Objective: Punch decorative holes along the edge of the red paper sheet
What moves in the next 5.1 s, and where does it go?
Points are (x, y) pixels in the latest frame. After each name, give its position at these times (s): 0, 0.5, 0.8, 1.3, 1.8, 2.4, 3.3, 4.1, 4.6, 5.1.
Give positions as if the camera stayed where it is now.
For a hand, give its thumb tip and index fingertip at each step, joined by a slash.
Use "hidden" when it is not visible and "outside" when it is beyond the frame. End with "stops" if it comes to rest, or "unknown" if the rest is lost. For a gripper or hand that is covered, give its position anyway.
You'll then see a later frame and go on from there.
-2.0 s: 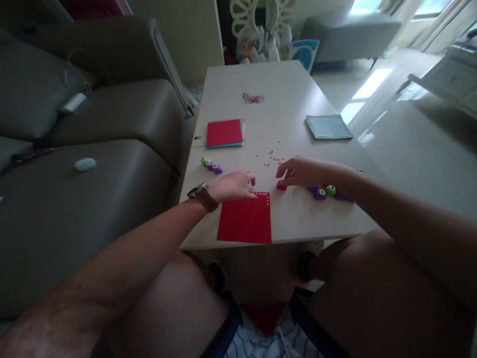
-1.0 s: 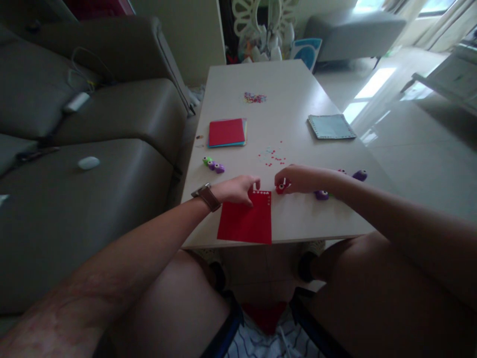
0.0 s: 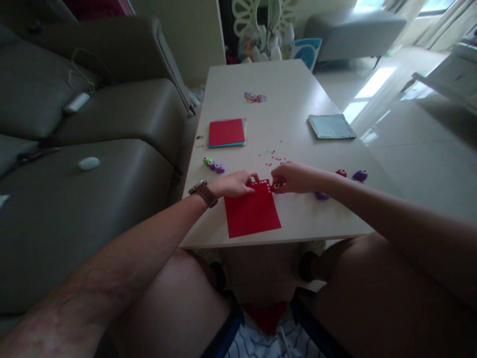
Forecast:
red craft hole punch: (277, 187) (275, 191) (276, 194) (278, 197) (274, 196) stops
left hand: (254, 192)/(259, 187) (254, 193)/(260, 186) (258, 192)/(258, 184) (261, 204)/(255, 198) stops
right hand: (276, 191)/(281, 188) (276, 196)/(278, 194) (275, 198)/(273, 196) (278, 197)/(276, 199) (275, 196)/(272, 197) stops

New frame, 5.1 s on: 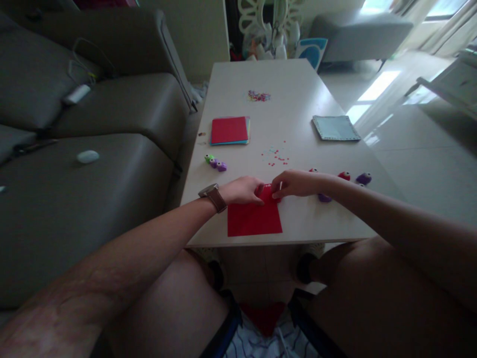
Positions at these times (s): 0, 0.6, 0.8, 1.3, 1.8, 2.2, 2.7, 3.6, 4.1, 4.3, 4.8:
red craft hole punch: (277, 195) (276, 195) (276, 195) (276, 196) (278, 197) (276, 195) (276, 195) (287, 189) (296, 186) stops
left hand: (264, 204)/(260, 199) (264, 204)/(260, 199) (264, 204)/(260, 199) (264, 204)/(260, 199) (264, 205)/(260, 199) (264, 204)/(258, 198) (278, 193)/(262, 197) (266, 200)/(261, 196) stops
right hand: (275, 198)/(273, 198) (275, 198)/(273, 198) (275, 198)/(274, 198) (275, 198)/(273, 198) (279, 198)/(277, 198) (274, 197)/(275, 196) (277, 194)/(278, 194) (288, 192)/(287, 188) (298, 188)/(293, 187) (289, 189)/(288, 184) (288, 169)/(286, 172)

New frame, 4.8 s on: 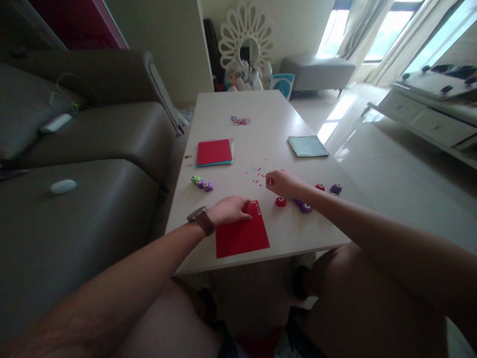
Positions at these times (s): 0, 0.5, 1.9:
red craft hole punch: (280, 202) hidden (268, 197)
left hand: (251, 219)/(245, 214) (250, 219)/(246, 214) (261, 206)/(255, 202)
right hand: (270, 185)/(269, 188) (270, 205)/(264, 202) (270, 200)/(262, 195)

